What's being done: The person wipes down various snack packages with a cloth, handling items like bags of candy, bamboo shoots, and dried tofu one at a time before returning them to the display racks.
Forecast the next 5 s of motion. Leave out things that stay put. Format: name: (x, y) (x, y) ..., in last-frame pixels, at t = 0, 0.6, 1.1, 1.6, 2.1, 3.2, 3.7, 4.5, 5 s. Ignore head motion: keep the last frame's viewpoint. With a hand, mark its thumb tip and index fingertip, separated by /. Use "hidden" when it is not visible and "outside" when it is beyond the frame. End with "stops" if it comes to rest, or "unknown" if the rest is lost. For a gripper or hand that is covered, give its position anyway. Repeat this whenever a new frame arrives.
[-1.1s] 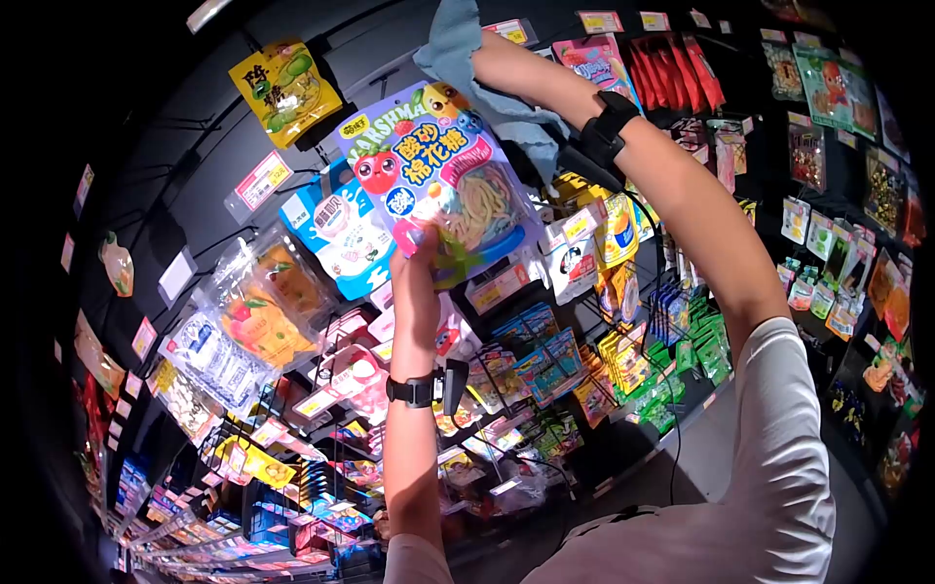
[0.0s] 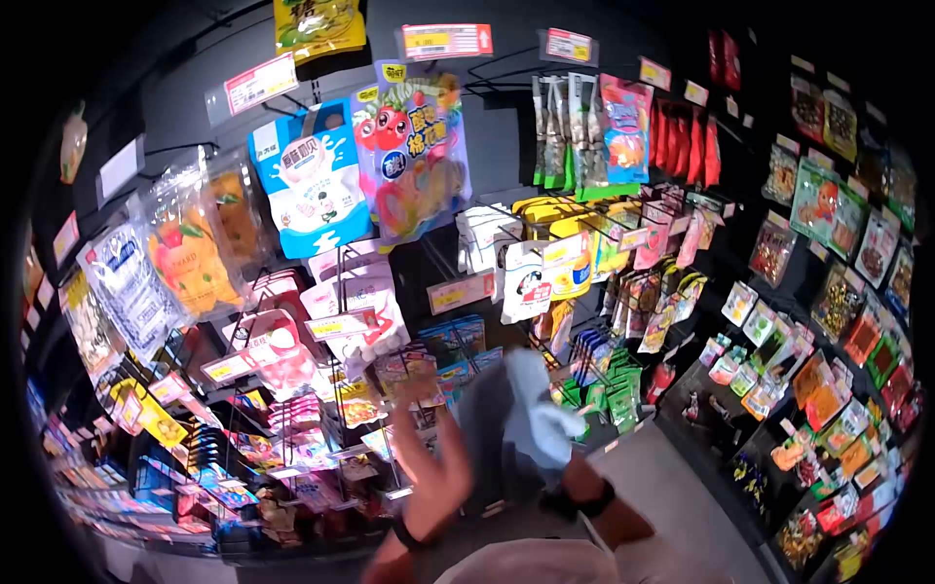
blue-grey cleaning cloth: (519, 423) (450, 457) (443, 463) (462, 485) (453, 482) (465, 477) (422, 481) (427, 468) (407, 461)
pale pink grape marshmallow bag: (358, 311) (358, 311) (358, 311) (372, 310) (389, 339) (370, 374) (391, 395) (389, 419) (372, 424)
left hand: (455, 408)/(427, 381) (463, 465)/(459, 465) (355, 394)/(352, 389) (362, 351)/(359, 344) (368, 367)/(375, 361) (345, 418)/(353, 422) (385, 445)/(390, 434) (391, 490)/(395, 478) (383, 490)/(389, 485)
right hand: (515, 422)/(504, 396) (466, 479)/(454, 473) (449, 469)/(446, 448) (467, 489)/(474, 467) (447, 476)/(452, 454) (446, 458)/(459, 433) (414, 475)/(416, 454) (402, 470)/(407, 447) (389, 468)/(401, 432)

